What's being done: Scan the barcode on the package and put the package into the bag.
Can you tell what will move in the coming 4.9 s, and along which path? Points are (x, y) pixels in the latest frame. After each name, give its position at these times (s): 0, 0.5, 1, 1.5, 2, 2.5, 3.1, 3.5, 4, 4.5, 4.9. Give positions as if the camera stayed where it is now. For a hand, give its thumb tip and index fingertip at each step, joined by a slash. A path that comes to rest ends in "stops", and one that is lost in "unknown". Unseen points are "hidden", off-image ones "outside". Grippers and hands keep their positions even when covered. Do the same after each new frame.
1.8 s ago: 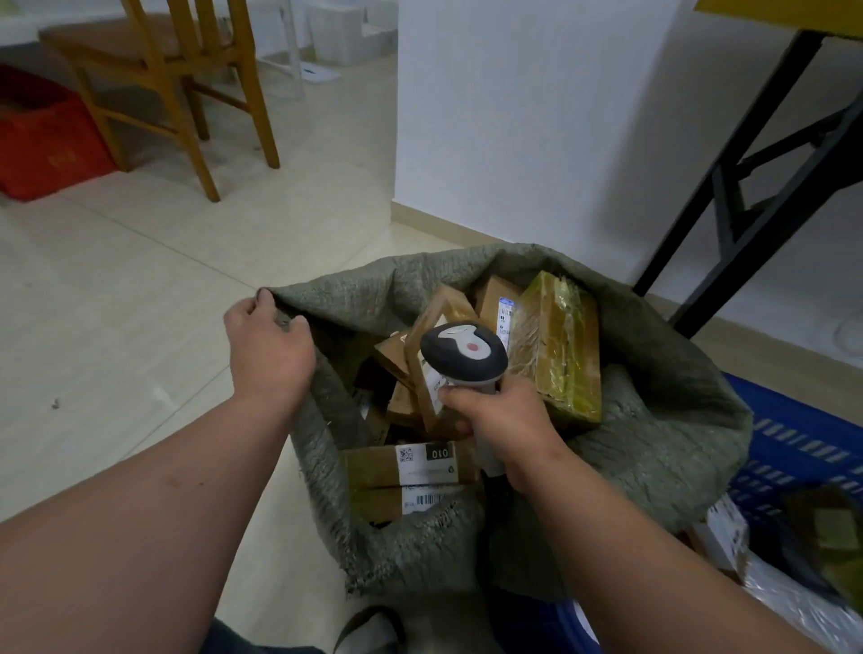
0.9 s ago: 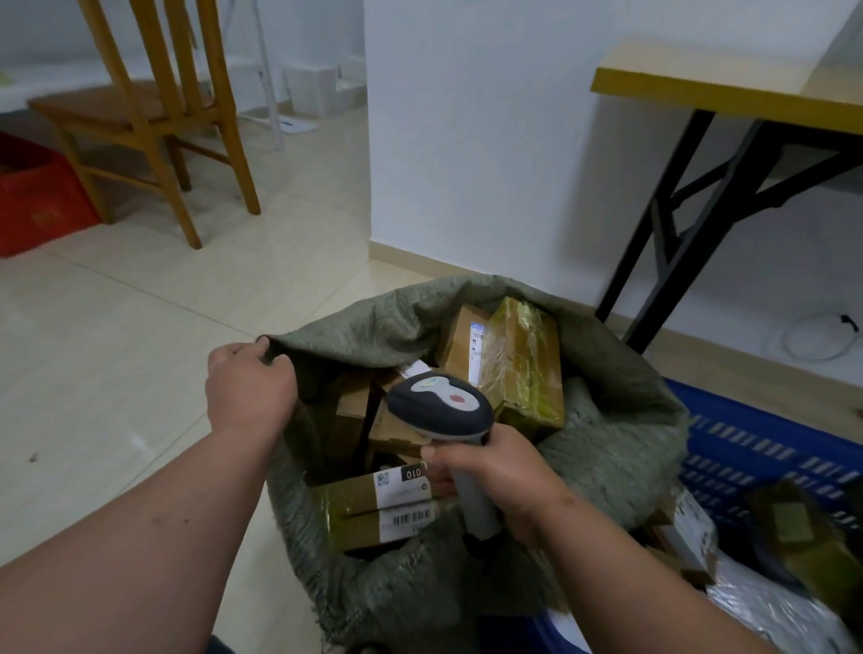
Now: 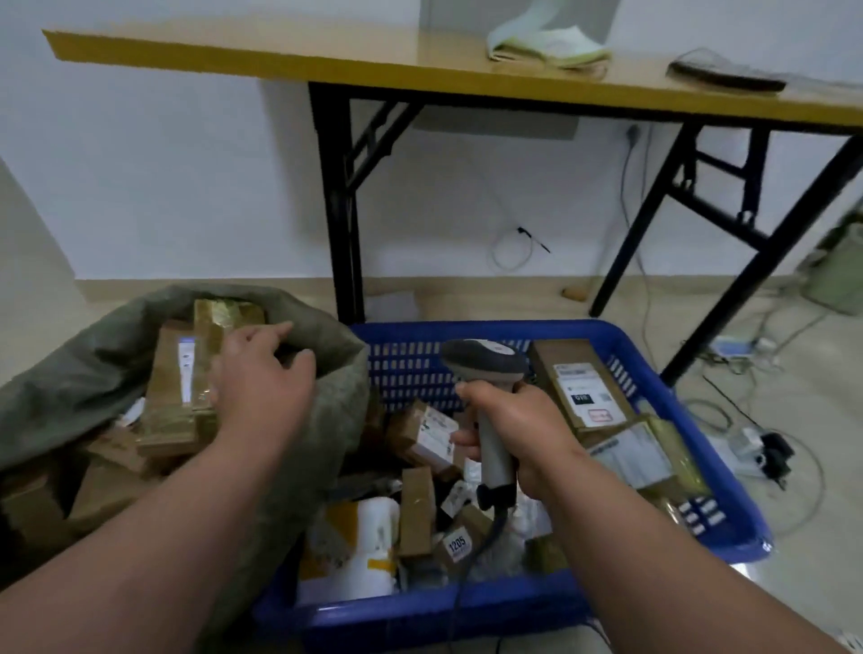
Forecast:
handheld barcode scanner: (488, 401) (593, 401) (650, 406) (633, 377) (559, 378) (482, 362) (380, 391) (285, 422) (325, 414) (531, 399) (653, 409)
cardboard box with 010 label and red mark: (580, 388) (580, 388) (568, 388) (519, 352) (409, 326) (368, 332) (179, 357) (99, 464) (94, 476) (61, 486) (61, 486)
left hand: (306, 352)/(290, 328) (535, 398)/(524, 394) (597, 422)/(596, 418) (523, 387)/(525, 375) (399, 393)/(404, 366) (337, 413)/(333, 380) (97, 432)/(96, 408) outside (27, 465)/(12, 430) (294, 377)/(281, 352) (481, 404)/(467, 386)
right hand: (454, 388)/(461, 392) (569, 383)/(572, 389) (624, 387)/(620, 397) (604, 357)/(600, 372) (520, 368)/(518, 386) (439, 354)/(440, 378) (335, 382)/(337, 398) (239, 424)/(252, 433) (282, 414)/(293, 423) (493, 389)/(498, 396) (617, 392)/(621, 401)

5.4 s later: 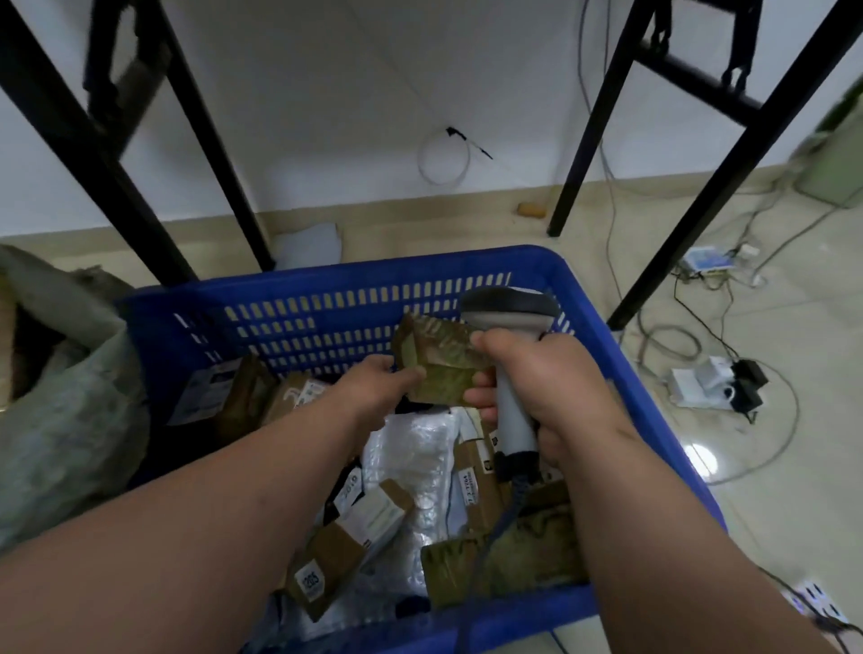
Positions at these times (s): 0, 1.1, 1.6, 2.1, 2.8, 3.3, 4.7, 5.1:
handheld barcode scanner: (510, 357) (515, 322) (312, 400) (107, 398) outside outside outside outside
taped box with pale yellow label: (438, 359) (360, 290) (223, 285) (98, 264) (52, 329) (74, 334) outside outside
left hand: (423, 365)/(399, 362) (348, 358)/(308, 264) outside outside outside outside outside outside
right hand: (470, 338)/(476, 350) (474, 287)/(475, 316) (199, 306)/(262, 357) outside/(99, 312) outside outside outside outside

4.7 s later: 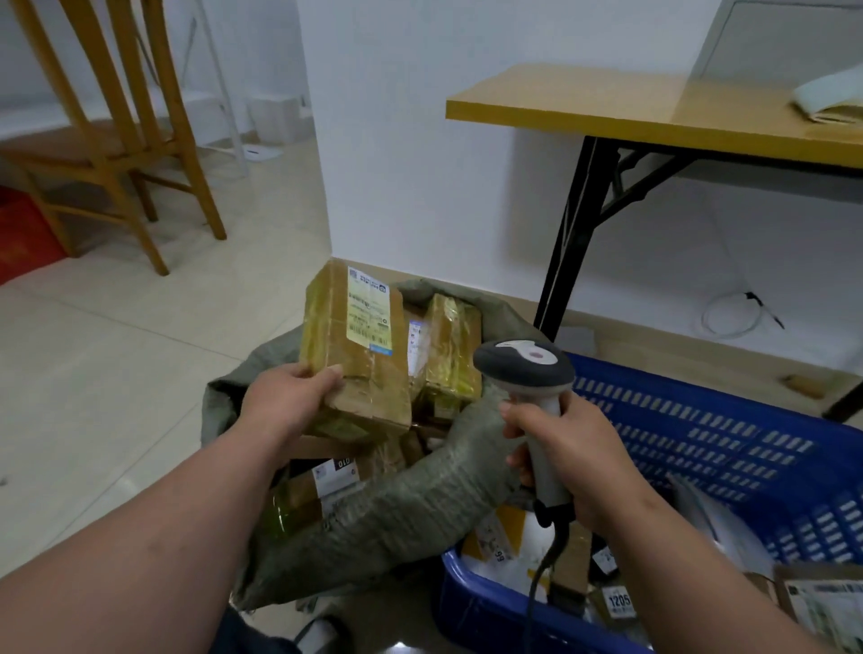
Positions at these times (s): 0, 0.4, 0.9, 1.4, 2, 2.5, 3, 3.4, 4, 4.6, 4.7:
handheld barcode scanner: (533, 407) (533, 407) (552, 413) (702, 450) outside outside outside outside outside (785, 422) (764, 413)
taped box with pale yellow label: (357, 351) (365, 377) (355, 385) (335, 376) stops
taped box with white and yellow label: (823, 607) (823, 607) (823, 607) (823, 607) (823, 607) outside outside outside outside (696, 371) (637, 354)
left hand: (339, 363)/(325, 364) (328, 388)/(330, 364) (338, 371)/(338, 341) (493, 379)/(490, 350) (757, 547)/(731, 504) (861, 596)/(815, 551) (848, 611)/(787, 547) outside/(831, 534) (826, 465)/(775, 446) (593, 392)/(558, 344) (560, 375)/(522, 333)
right hand: (498, 402)/(510, 401) (499, 398)/(511, 402) (519, 406)/(528, 412) (662, 429)/(671, 436) outside outside outside outside outside (741, 412)/(739, 414) (722, 402)/(720, 404)

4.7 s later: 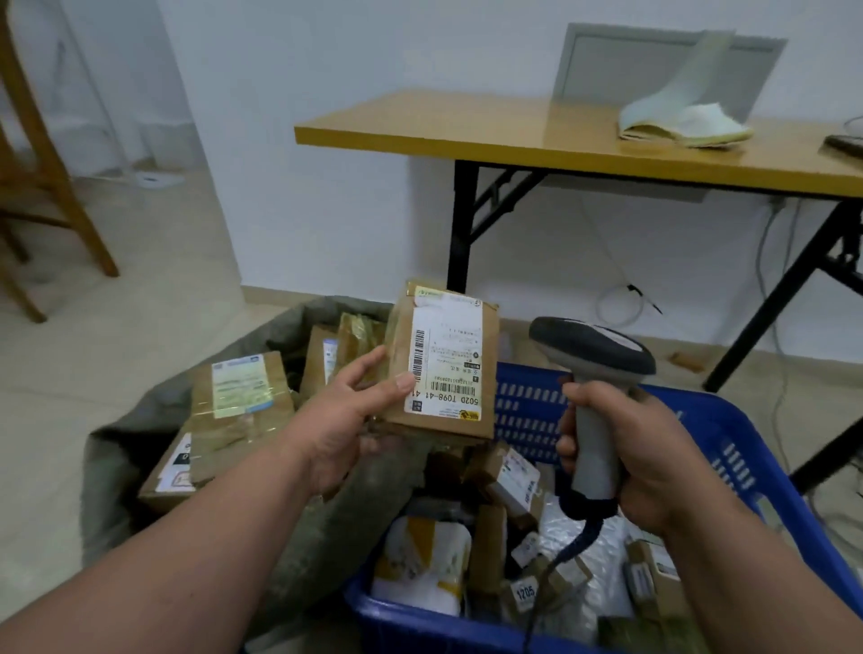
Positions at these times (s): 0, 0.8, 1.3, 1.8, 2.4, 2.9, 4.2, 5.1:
handheld barcode scanner: (593, 398) (512, 424) (504, 423) (452, 432) (435, 431) (449, 436) (628, 476) (655, 474)
taped box with white and yellow label: (444, 361) (390, 342) (372, 342) (273, 355) (318, 417) (321, 420) (305, 429) (305, 429)
small box with 1205 sticker: (543, 587) (543, 587) (543, 587) (543, 587) (543, 587) (543, 587) (543, 587) (508, 441)
left hand: (418, 386)/(395, 348) (377, 371)/(345, 335) (357, 369)/(325, 339) (255, 351)/(239, 362) (306, 420)/(263, 349) (309, 427)/(277, 390) (542, 531)/(525, 485) (510, 444)/(488, 419)
right hand: (560, 393)/(562, 394) (477, 426)/(481, 444) (470, 416)/(470, 432) (421, 426)/(432, 441) (402, 426)/(415, 439) (416, 431)/(428, 443) (595, 456)/(600, 472) (624, 464)/(626, 475)

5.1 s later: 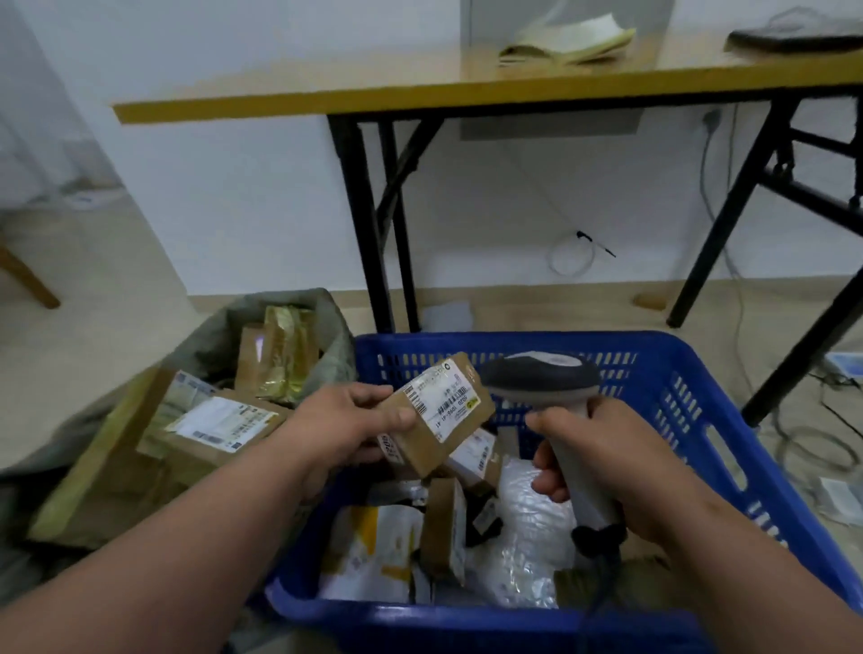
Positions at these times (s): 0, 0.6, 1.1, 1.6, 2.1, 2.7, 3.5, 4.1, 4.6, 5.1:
handheld barcode scanner: (557, 425) (476, 432) (430, 430) (359, 430) (331, 430) (446, 421) (524, 430) (539, 407) (498, 420) (447, 411)
small box with 1205 sticker: (434, 413) (359, 397) (337, 400) (203, 388) (217, 384) stops
small box with red-cornered white label: (444, 529) (444, 529) (444, 529) (444, 529) (444, 529) (444, 529) (446, 524) (460, 444) (379, 389) (352, 381)
left hand: (414, 418)/(400, 395) (307, 402)/(312, 385) (278, 403)/(275, 387) (136, 388)/(136, 400) (159, 392)/(136, 365) (260, 376)/(256, 355) (466, 518)/(451, 490) (457, 446)/(447, 425) (350, 391)/(354, 379) (315, 380)/(315, 376)
right hand: (524, 420)/(530, 430) (453, 453)/(462, 468) (408, 450)/(421, 469) (337, 449)/(352, 458) (307, 447)/(322, 456) (413, 423)/(428, 432) (498, 423)/(507, 431) (511, 398)/(515, 411) (466, 422)/(476, 434) (414, 413)/(426, 432)

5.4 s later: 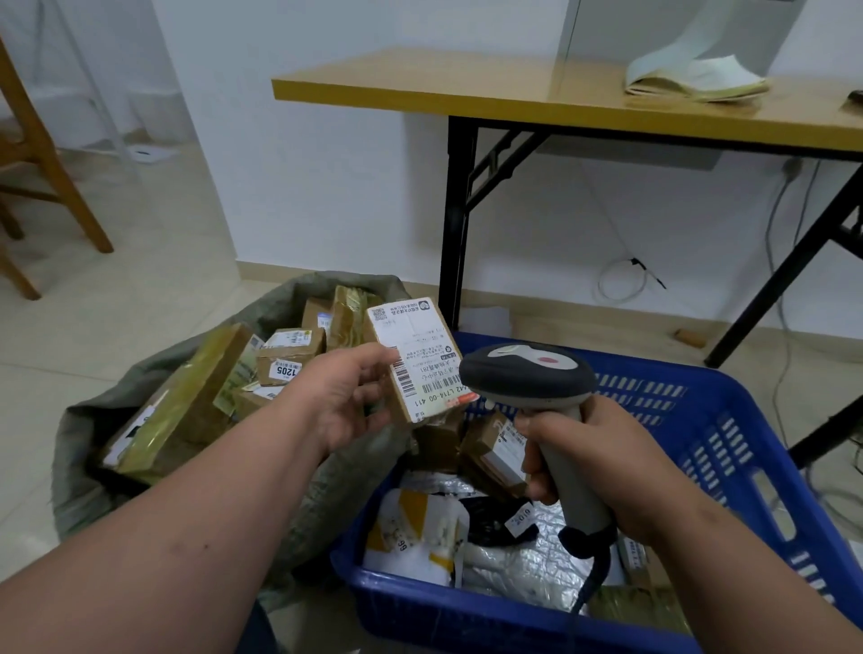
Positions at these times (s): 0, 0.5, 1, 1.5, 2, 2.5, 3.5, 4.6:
handheld barcode scanner: (542, 421) (540, 422) (527, 428) (498, 418) (434, 410) (459, 406) (610, 442) (628, 424)
small box with red-cornered white label: (418, 360) (400, 351) (396, 355) (335, 342) (279, 327) (380, 307) stops
small printed brown box with white label: (499, 453) (499, 453) (499, 453) (499, 453) hidden hidden (507, 454) (509, 438)
left hand: (398, 358)/(400, 354) (379, 355)/(364, 321) (370, 349)/(351, 317) (300, 329)/(258, 307) (244, 326)/(230, 329) (295, 347)/(284, 318) (511, 456)/(494, 430) (502, 468)/(497, 394)
right hand: (513, 424)/(521, 442) (509, 424)/(520, 440) (504, 439)/(514, 447) (473, 429)/(484, 443) (411, 422)/(424, 430) (437, 413)/(445, 421) (581, 428)/(583, 439) (598, 410)/(602, 422)

